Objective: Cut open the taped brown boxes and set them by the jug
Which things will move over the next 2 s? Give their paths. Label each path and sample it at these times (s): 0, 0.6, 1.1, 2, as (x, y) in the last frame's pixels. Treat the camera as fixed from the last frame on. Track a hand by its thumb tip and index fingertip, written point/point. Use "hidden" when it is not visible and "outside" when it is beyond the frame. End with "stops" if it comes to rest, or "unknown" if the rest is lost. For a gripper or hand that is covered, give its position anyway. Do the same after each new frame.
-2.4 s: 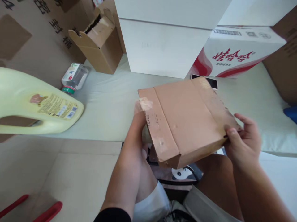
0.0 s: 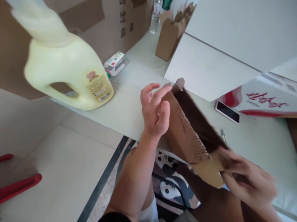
open brown carton with handle flaps: (194, 136) (210, 140) (238, 160) (237, 132)
left hand: (166, 103)/(171, 93) (202, 117)/(188, 120) (235, 143)/(212, 142) unknown
right hand: (220, 162)/(226, 173) (248, 159)/(251, 155) outside/(295, 175) (280, 183)/(252, 157)

